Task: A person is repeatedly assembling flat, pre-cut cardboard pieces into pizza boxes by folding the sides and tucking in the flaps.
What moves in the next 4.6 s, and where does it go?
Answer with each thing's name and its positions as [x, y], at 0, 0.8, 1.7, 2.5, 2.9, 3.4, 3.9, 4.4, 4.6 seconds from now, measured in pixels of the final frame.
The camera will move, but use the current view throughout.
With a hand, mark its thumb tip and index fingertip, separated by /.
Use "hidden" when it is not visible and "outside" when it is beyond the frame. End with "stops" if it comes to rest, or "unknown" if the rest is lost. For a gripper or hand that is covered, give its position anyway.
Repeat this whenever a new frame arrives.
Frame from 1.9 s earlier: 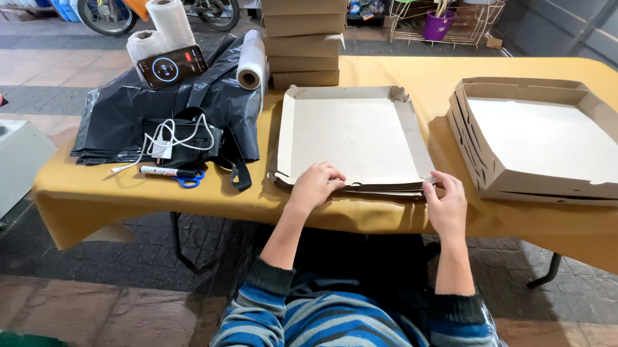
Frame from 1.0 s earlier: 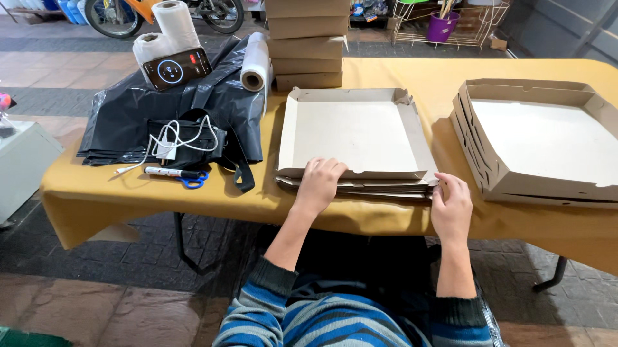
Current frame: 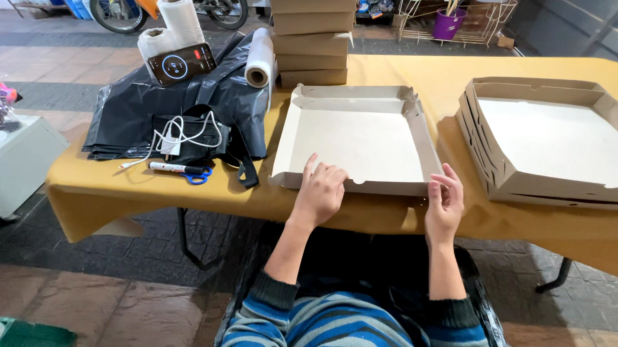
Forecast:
cardboard pizza box tray: [352, 143] [355, 146] [369, 146] [367, 151] [353, 144] [357, 139] [363, 141] [365, 146] [374, 148]
left hand: [342, 183]/[346, 181] [346, 188]/[351, 185] [317, 200]/[312, 190] [348, 215]/[348, 215] [360, 207]/[372, 204] [363, 205]/[383, 192] [362, 211]/[384, 196] [348, 196]/[358, 175] [329, 195]/[332, 172]
right hand: [434, 182]/[435, 175] [427, 184]/[442, 164] [455, 188]/[468, 195] [426, 189]/[435, 173] [386, 201]/[406, 176] [371, 209]/[407, 180] [374, 204]/[411, 182] [424, 196]/[434, 175] [447, 195]/[448, 174]

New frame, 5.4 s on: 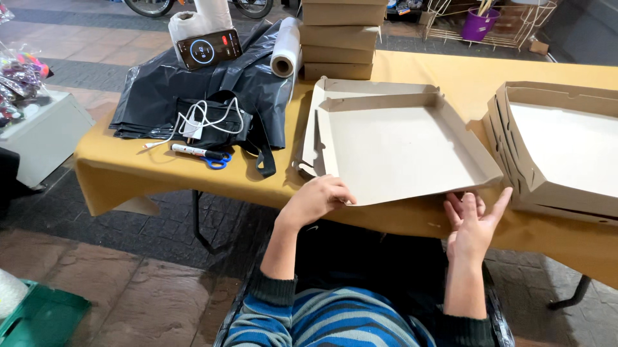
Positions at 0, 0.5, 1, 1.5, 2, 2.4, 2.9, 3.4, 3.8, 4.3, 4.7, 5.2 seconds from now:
cardboard pizza box tray: [401, 149] [395, 148] [398, 144] [404, 144] [411, 138] [404, 141] [405, 138] [406, 144] [411, 143] [410, 159] [407, 155] [411, 150]
left hand: [346, 205]/[354, 204] [376, 220]/[374, 214] [381, 220]/[385, 214] [377, 209]/[394, 205] [390, 217]/[394, 207] [380, 197]/[385, 198] [386, 204]/[393, 200] [375, 197]/[379, 177] [337, 177]/[335, 155] [339, 212]/[338, 204] [346, 213]/[354, 203] [373, 217]/[372, 206]
right hand: [473, 193]/[510, 192] [423, 201]/[453, 186] [400, 204]/[437, 192] [387, 202]/[405, 187] [377, 201]/[401, 190] [382, 196]/[398, 188] [398, 196]/[406, 191] [438, 200]/[437, 188] [485, 200]/[481, 185] [507, 204]/[495, 203] [502, 201]/[508, 198] [445, 198]/[488, 189]

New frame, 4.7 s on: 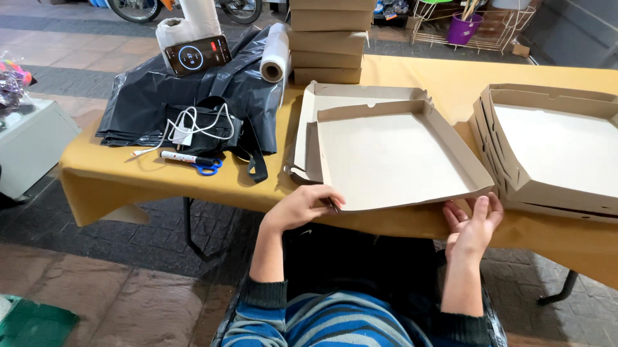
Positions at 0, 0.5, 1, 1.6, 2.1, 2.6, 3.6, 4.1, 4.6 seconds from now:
cardboard pizza box tray: [396, 157] [400, 152] [388, 143] [374, 145] [371, 143] [372, 142] [371, 144] [374, 143] [374, 147]
left hand: [338, 215]/[345, 206] [364, 219]/[363, 208] [385, 218]/[390, 214] [388, 222]/[391, 216] [379, 210]/[387, 197] [371, 206]/[390, 198] [372, 202]/[387, 193] [372, 207]/[390, 189] [385, 211]/[389, 197]
right hand: [489, 200]/[495, 196] [434, 198]/[475, 189] [397, 207]/[431, 188] [401, 212]/[428, 187] [397, 209]/[424, 187] [389, 208]/[421, 186] [391, 207]/[421, 187] [384, 203]/[419, 188] [407, 203]/[426, 188]

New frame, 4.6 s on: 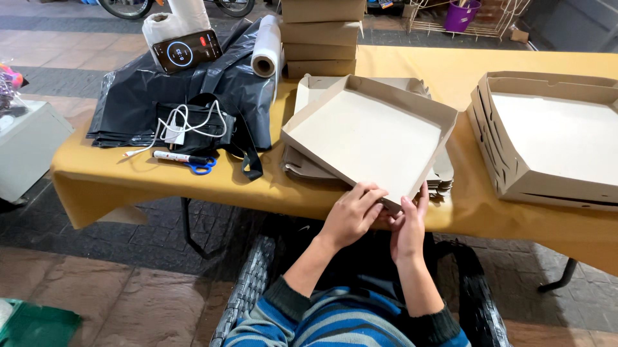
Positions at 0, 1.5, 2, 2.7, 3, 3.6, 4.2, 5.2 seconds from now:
cardboard pizza box tray: [371, 141] [493, 116] outside [598, 138] [601, 133] stops
cardboard pizza box tray: [311, 96] [311, 96] [311, 96] [311, 96] [311, 96] [372, 129] [371, 126] [370, 134]
left hand: [382, 205]/[387, 191] [383, 157]/[377, 146] [543, 156]/[524, 134] [522, 174]/[524, 136] [456, 176]/[461, 161] [382, 174]/[382, 170] [379, 162]/[373, 163] [383, 177]/[377, 179]
right hand: [405, 197]/[424, 181] outside outside outside outside [489, 150]/[486, 143] [459, 177]/[452, 164] [444, 178]/[457, 166]

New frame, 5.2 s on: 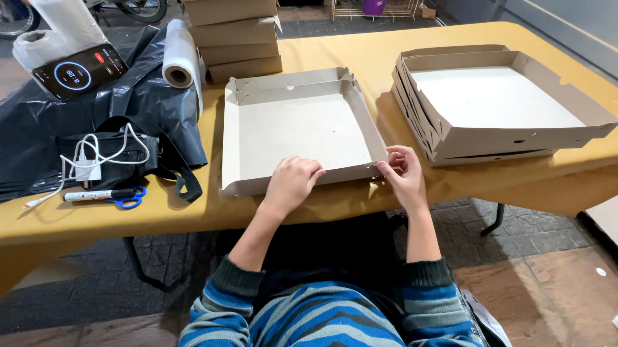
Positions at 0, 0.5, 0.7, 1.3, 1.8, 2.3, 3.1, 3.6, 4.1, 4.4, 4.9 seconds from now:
left hand: [324, 173]/[319, 176] [323, 175]/[320, 177] [305, 183]/[301, 174] [261, 200]/[260, 198] [312, 215]/[317, 214] [322, 200]/[331, 192] [337, 198]/[334, 194] [353, 199]/[342, 195] [353, 191]/[348, 190] [347, 188]/[351, 185] [345, 196]/[346, 187]
right hand: [379, 163]/[389, 149] [381, 161]/[388, 151] [384, 160]/[390, 153] [393, 160]/[400, 154] [375, 169]/[381, 156] [345, 192]/[361, 170] [352, 195]/[367, 174] [369, 196]/[376, 175] [367, 192]/[379, 173] [357, 189]/[375, 173] [375, 186]/[381, 173]

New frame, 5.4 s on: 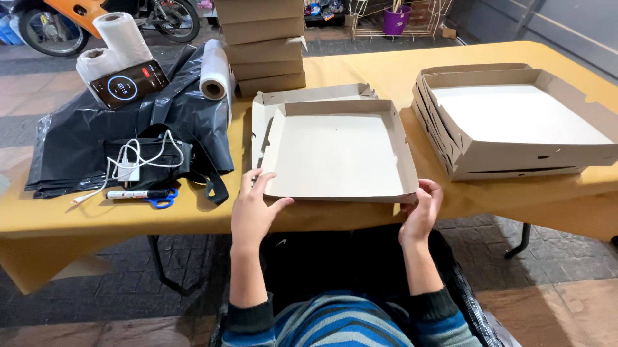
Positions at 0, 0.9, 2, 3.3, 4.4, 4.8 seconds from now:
cardboard pizza box tray: [338, 152] [330, 153] [331, 139] [348, 156] [346, 149] [340, 143]
left hand: [293, 202]/[274, 179] [315, 221]/[318, 217] [331, 211]/[355, 197] [296, 215]/[287, 210] [343, 218]/[348, 216] [337, 215]/[353, 210]
right hand: [422, 190]/[422, 183] [388, 188]/[390, 176] [346, 207]/[361, 203] [439, 179]/[432, 183] [374, 195]/[401, 174] [358, 205]/[388, 179]

